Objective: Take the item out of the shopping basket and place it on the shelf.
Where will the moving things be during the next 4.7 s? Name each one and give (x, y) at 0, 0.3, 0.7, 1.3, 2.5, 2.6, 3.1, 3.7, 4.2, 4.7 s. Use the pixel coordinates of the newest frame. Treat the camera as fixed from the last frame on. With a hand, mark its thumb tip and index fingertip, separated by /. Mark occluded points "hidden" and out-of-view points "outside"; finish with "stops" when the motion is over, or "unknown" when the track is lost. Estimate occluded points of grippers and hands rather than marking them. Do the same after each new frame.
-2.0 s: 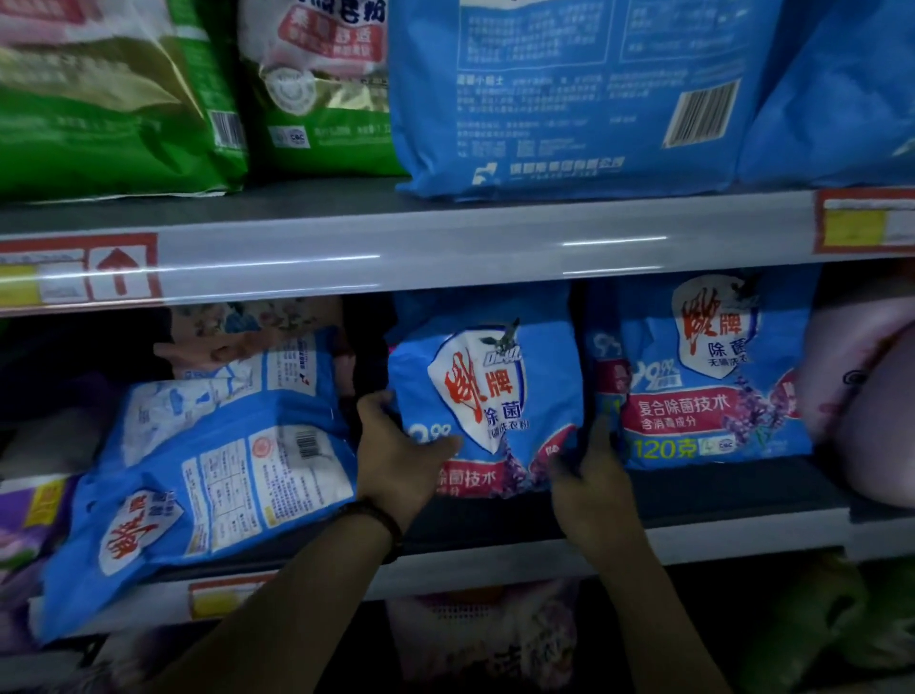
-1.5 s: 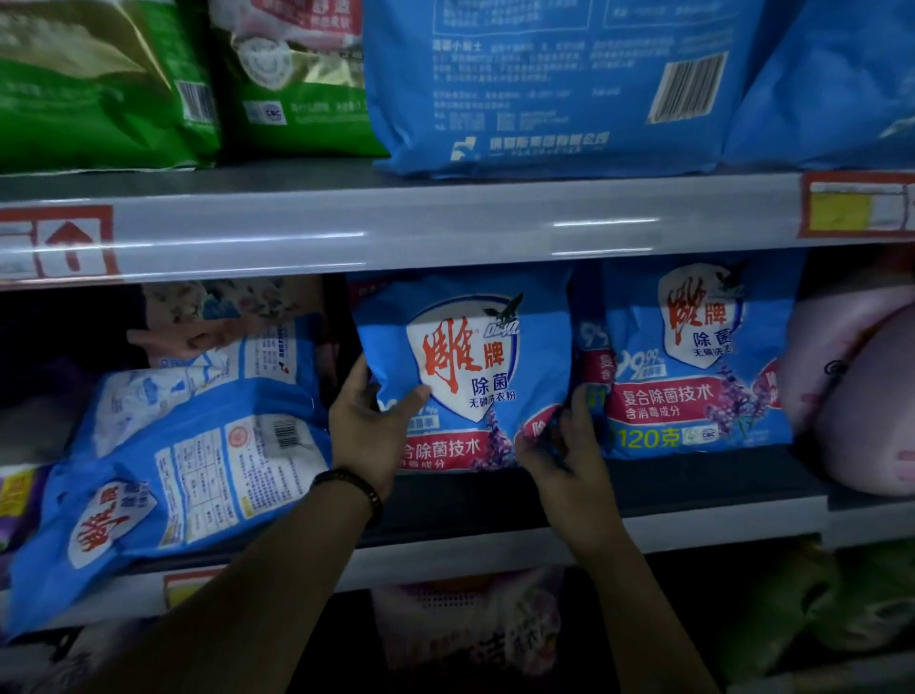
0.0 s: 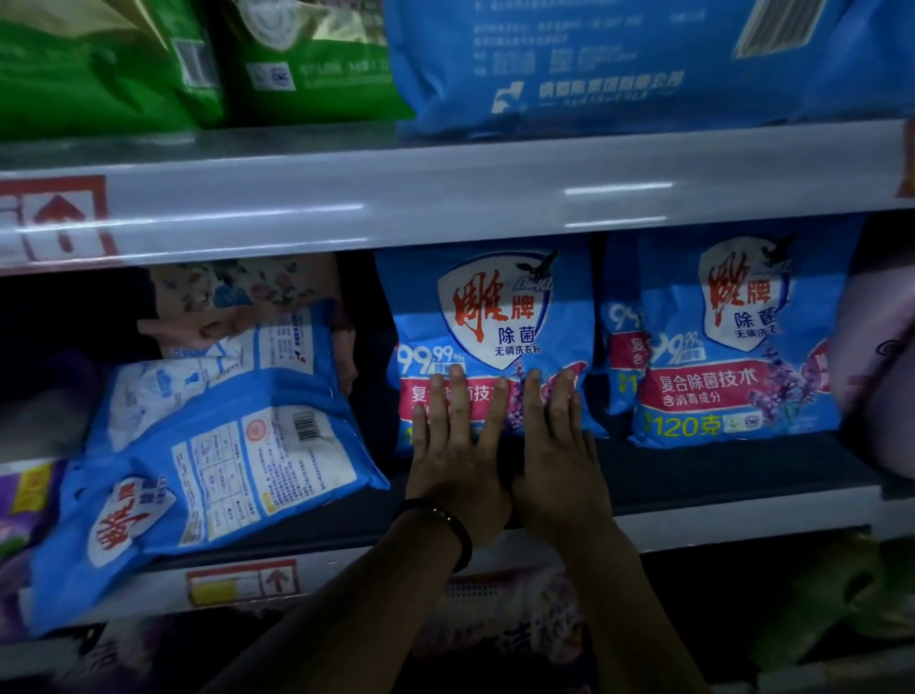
blue detergent powder bag: (207, 451) (207, 451) (207, 451) (214, 489) (520, 426) (524, 419) (503, 373) (500, 363) (507, 364) (511, 374)
pink floral detergent bag: (229, 329) (229, 329) (229, 329) (229, 329) (229, 329) (229, 329) (229, 329) (229, 329) (229, 329) (235, 429)
left hand: (518, 472)/(499, 377) (451, 467)/(469, 424) (297, 589)/(298, 567) (230, 517)/(280, 521) (429, 479)/(437, 457) (438, 479)/(450, 455) (484, 423)/(433, 404) (440, 395)/(443, 401) (432, 401)/(404, 401) (290, 474)/(278, 441)
right hand: (499, 447)/(538, 370) (474, 455)/(490, 412) (328, 511)/(339, 417) (362, 532)/(350, 509) (585, 529)/(579, 456) (600, 517)/(593, 444) (564, 443)/(608, 382) (566, 450)/(628, 399) (463, 487)/(519, 397) (466, 481)/(513, 403)

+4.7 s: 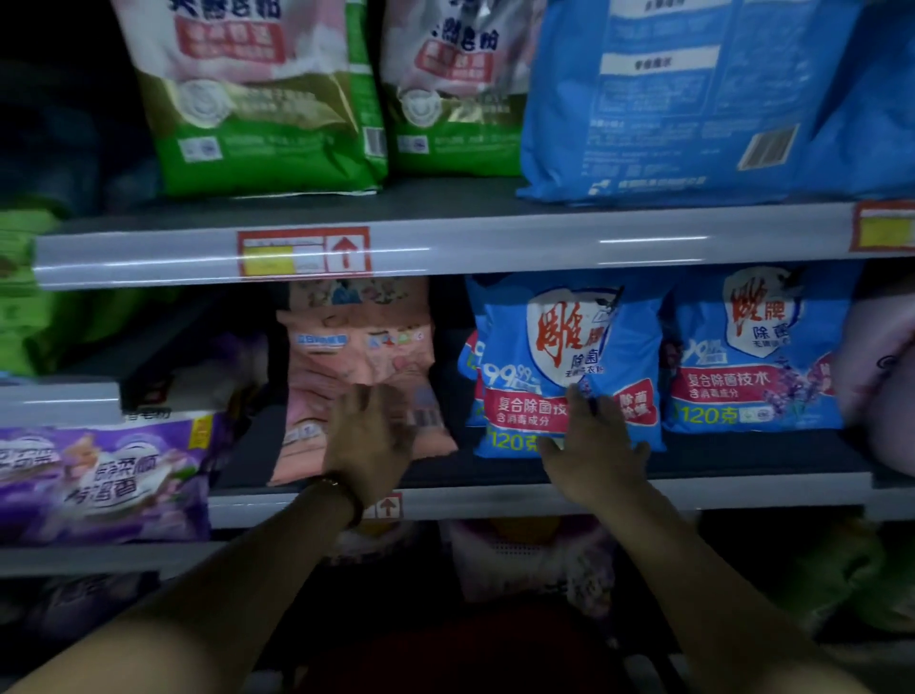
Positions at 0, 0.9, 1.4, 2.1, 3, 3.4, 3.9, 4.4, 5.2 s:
pink floral detergent bag: (360, 393) (353, 390) (298, 412) (348, 478) (327, 442) (346, 370) (355, 338) (352, 328) (298, 332)
left hand: (407, 426)/(393, 404) (342, 406)/(347, 408) (308, 409)/(342, 419) (256, 556)/(312, 578) (264, 448)/(271, 432) (290, 377)/(297, 358) (315, 352)/(304, 350) (356, 427)/(335, 380) (383, 413)/(382, 427)
right hand: (535, 440)/(571, 386) (353, 480)/(391, 403) (342, 500)/(349, 407) (383, 518)/(427, 492) (416, 487)/(419, 477) (418, 414)/(421, 415) (433, 389)/(429, 386) (380, 428)/(393, 380) (428, 381)/(428, 348)

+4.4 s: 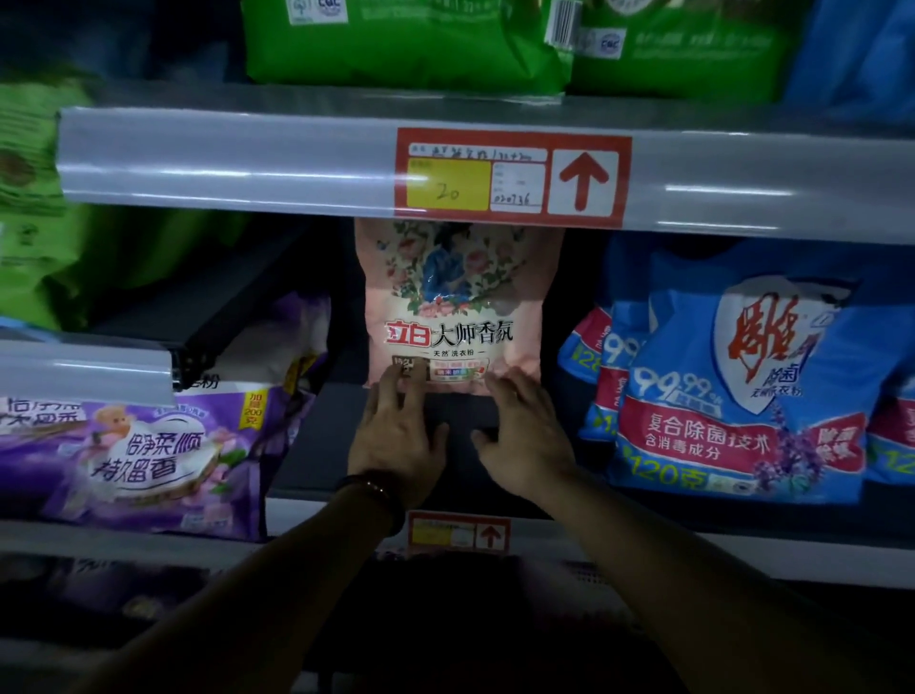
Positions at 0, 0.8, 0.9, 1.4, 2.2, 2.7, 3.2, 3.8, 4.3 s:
pink floral detergent bag: (455, 301) (504, 273) stops
blue and white spouted detergent pouch: (858, 50) (858, 50) (858, 50) (858, 50) (759, 25) outside outside stops
left hand: (443, 423)/(419, 362) (566, 445)/(551, 460) (677, 427)/(665, 454) outside outside outside outside outside outside
right hand: (474, 429)/(490, 370) (671, 411)/(658, 354) (826, 384)/(795, 314) unknown

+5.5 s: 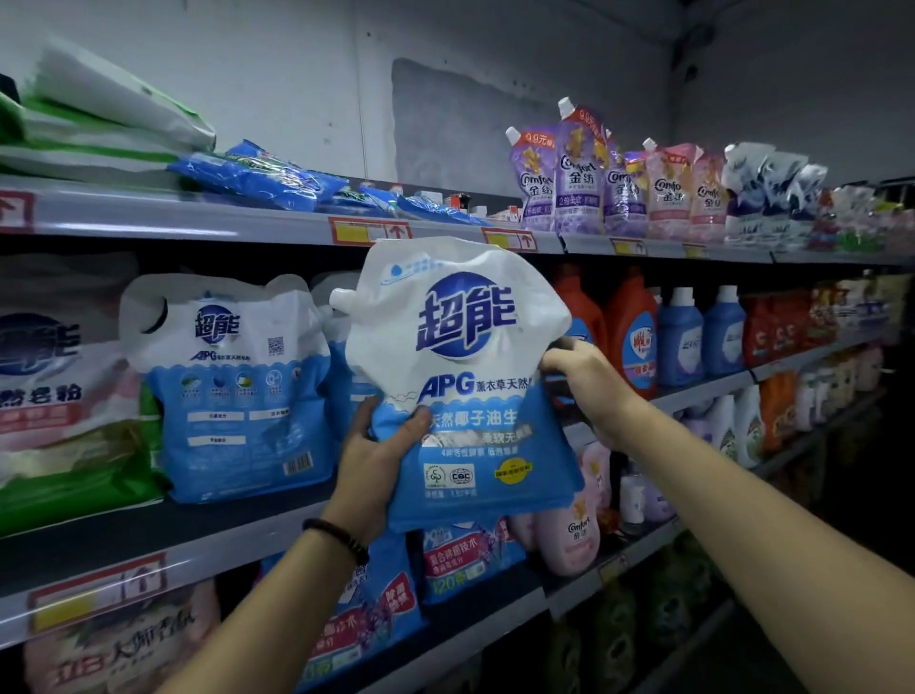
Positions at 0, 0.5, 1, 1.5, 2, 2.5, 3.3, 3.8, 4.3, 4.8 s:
blue and white spouted detergent pouch: (465, 379) (463, 370) (481, 347) (493, 361) stops
blue and white spouted detergent pouch: (336, 358) (336, 358) (336, 358) (336, 358) (336, 358) (336, 358) (370, 354) (359, 355) (357, 365) (383, 366)
left hand: (429, 417)/(404, 401) (438, 394)/(420, 388) (480, 400)/(449, 352) (479, 384)/(458, 366) (459, 376)/(455, 387) (386, 452)/(379, 436) (361, 447)/(355, 425) (362, 449)/(351, 412) (360, 456)/(364, 412) (400, 433)/(370, 385)
right hand: (533, 361)/(527, 364) (500, 420)/(504, 395) (508, 382)/(511, 361) (522, 370)/(518, 370) (513, 384)/(527, 382) (436, 406)/(445, 400) (377, 387)/(410, 370) (352, 399)/(367, 391) (407, 349)/(420, 373) (421, 333)/(431, 354)

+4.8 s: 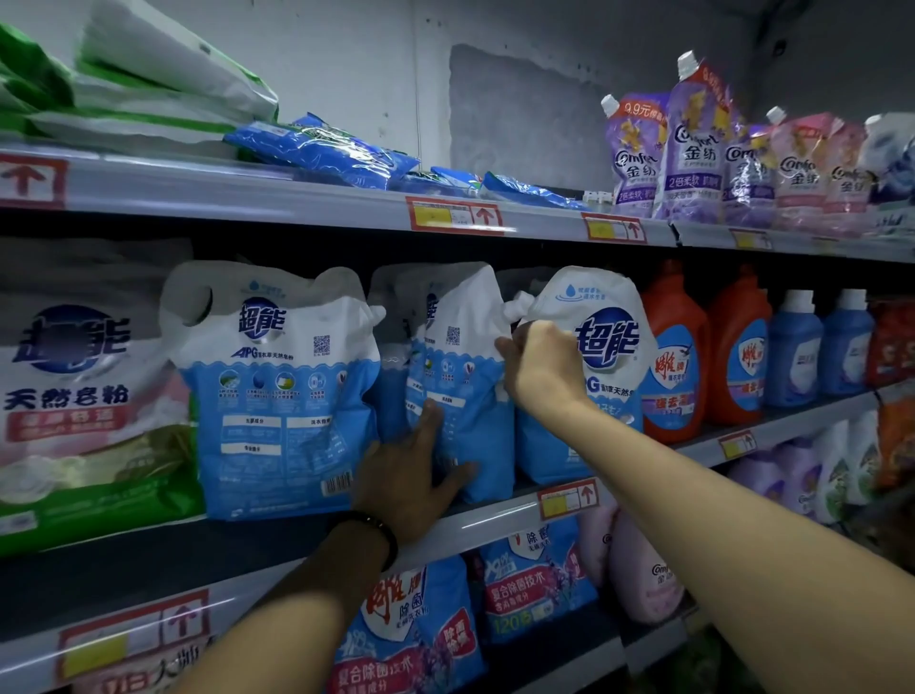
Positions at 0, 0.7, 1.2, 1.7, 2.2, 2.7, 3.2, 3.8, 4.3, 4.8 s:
blue and white spouted detergent pouch: (276, 389) (276, 389) (276, 389) (276, 389) (276, 389) (276, 389) (276, 389) (291, 388) (300, 395) (300, 403)
blue and white spouted detergent pouch: (460, 379) (448, 379) (443, 369) (438, 370) (443, 369) (442, 365) stops
left hand: (476, 460)/(439, 398) (452, 432)/(442, 404) (477, 409)/(397, 392) (405, 396)/(378, 373) (384, 377)/(399, 379) (443, 457)/(447, 393) (438, 459)/(445, 410) (279, 475)/(263, 458) (272, 478)/(259, 460) (295, 452)/(252, 403)
right hand: (503, 339)/(514, 365) (456, 382)/(452, 373) (461, 457)/(467, 402) (451, 477)/(440, 422) (455, 460)/(478, 379) (466, 467)/(478, 386) (472, 447)/(468, 414) (357, 429)/(366, 434) (364, 411)/(366, 444) (295, 455)/(321, 443)

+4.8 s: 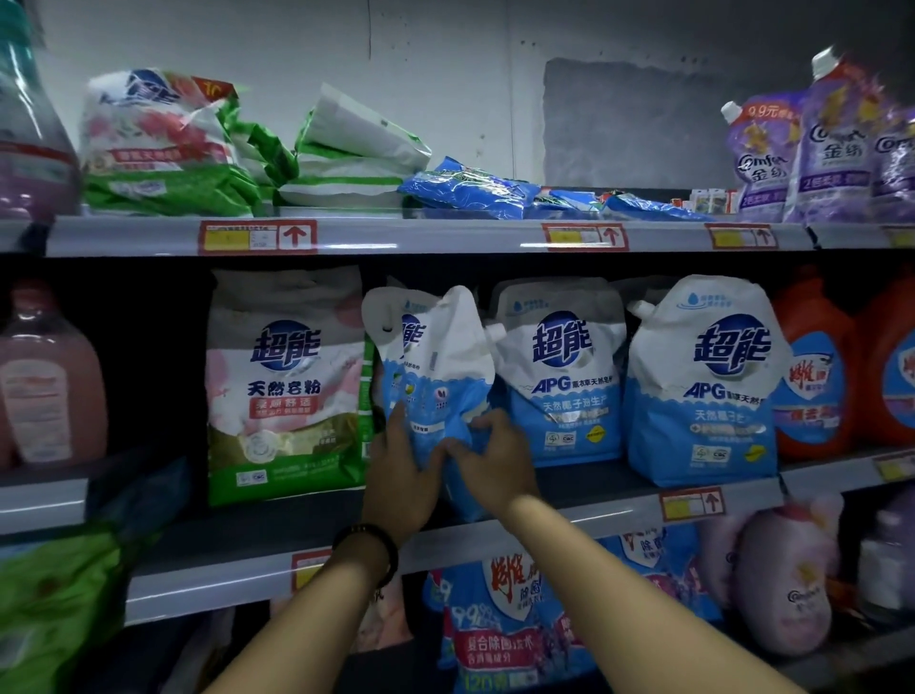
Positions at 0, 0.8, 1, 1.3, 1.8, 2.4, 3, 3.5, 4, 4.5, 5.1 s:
blue and white spouted detergent pouch: (433, 401) (399, 404) (390, 411) (390, 407) (408, 403) (545, 396) (581, 391) (590, 393) (561, 394) stops
left hand: (449, 437)/(412, 396) (406, 462)/(384, 393) (390, 476)/(376, 415) (369, 468)/(359, 408) (404, 507)/(370, 423) (530, 490)/(493, 416) (577, 482)/(543, 414) (551, 478)/(512, 433) (281, 480)/(266, 449) (290, 491)/(265, 438) (174, 540)/(172, 521)
right hand: (448, 439)/(466, 431) (369, 452)/(381, 453) (427, 434)/(435, 424) (444, 457)/(452, 419) (426, 440)/(447, 412) (561, 431)/(579, 400) (604, 427)/(637, 407) (601, 445)/(637, 427) (368, 487)/(380, 460) (319, 483)/(342, 421) (259, 484)/(266, 462)

